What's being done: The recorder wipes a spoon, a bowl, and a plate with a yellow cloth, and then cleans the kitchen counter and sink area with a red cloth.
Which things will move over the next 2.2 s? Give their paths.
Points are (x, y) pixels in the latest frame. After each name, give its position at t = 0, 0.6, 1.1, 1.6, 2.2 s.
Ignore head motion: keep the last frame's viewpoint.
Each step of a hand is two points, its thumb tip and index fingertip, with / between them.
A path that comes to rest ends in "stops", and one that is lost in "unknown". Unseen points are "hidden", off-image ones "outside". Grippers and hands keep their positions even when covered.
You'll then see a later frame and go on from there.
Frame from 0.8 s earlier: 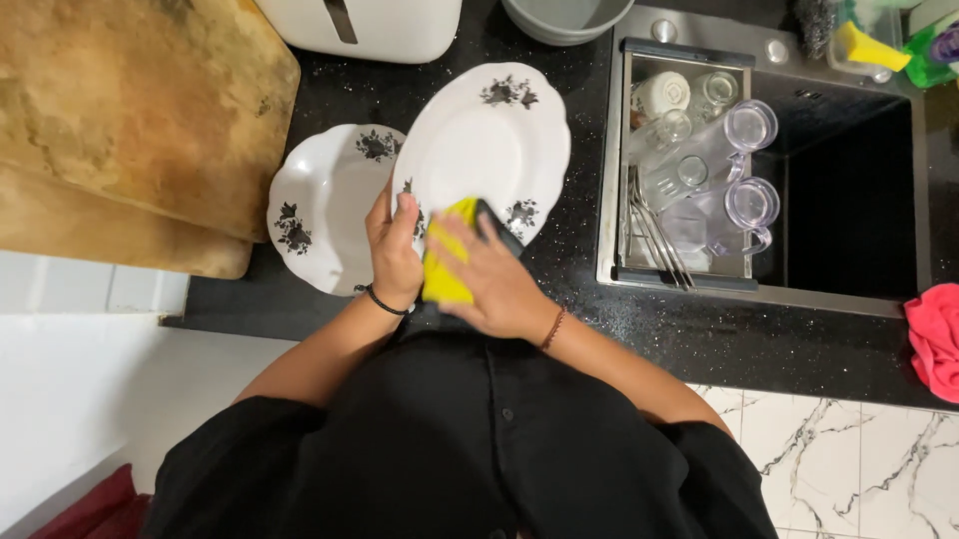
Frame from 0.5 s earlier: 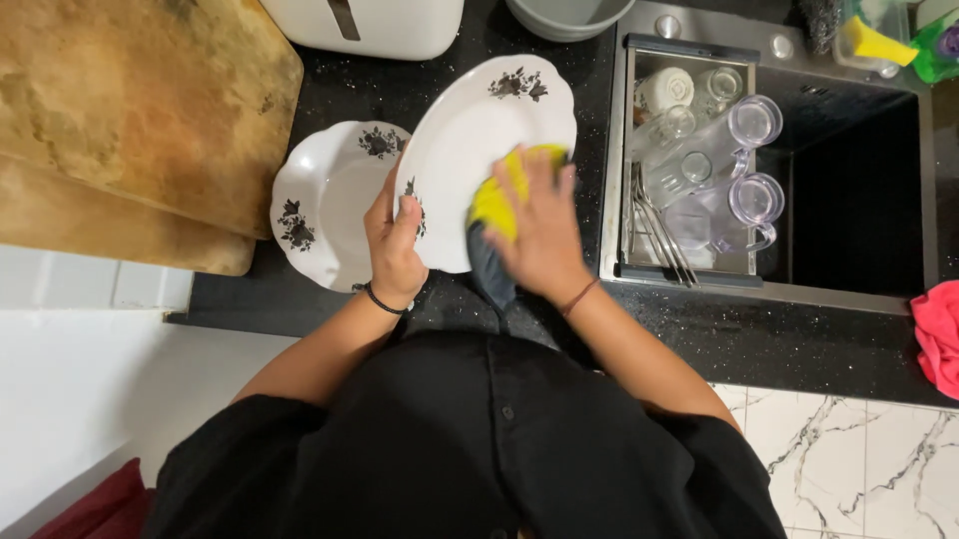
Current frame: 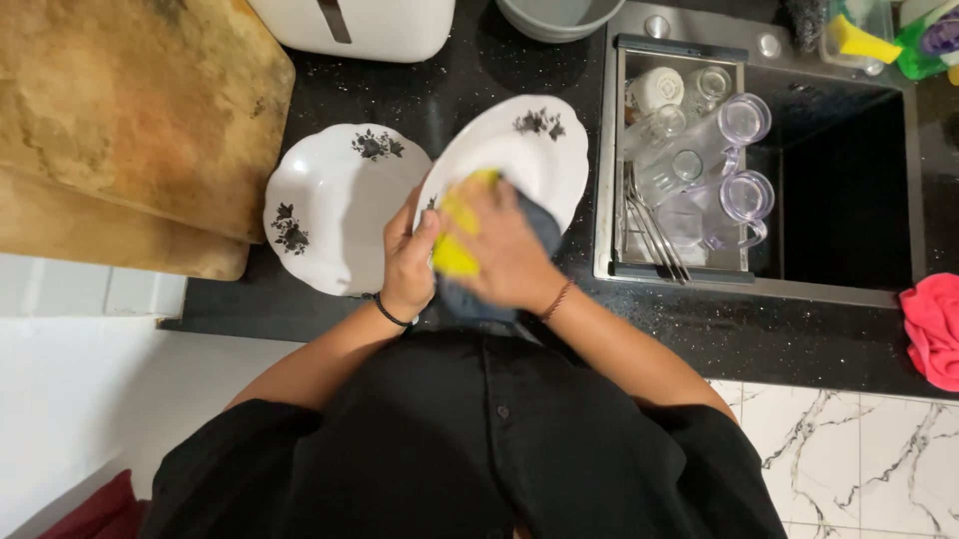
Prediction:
white plate with black floral pattern: (502, 186) (508, 209) (465, 173) (505, 192) (514, 226)
yellow and gray cloth: (487, 240) (517, 194) (544, 202) (508, 231) (518, 200)
left hand: (429, 212)/(446, 179) (440, 218)/(456, 189) (390, 198)/(416, 174) (431, 207)/(453, 189) (447, 226)/(467, 200)
right hand: (453, 267)/(454, 193) (484, 198)/(511, 129) (548, 193)/(547, 151) (455, 292)/(457, 224) (472, 244)/(468, 184)

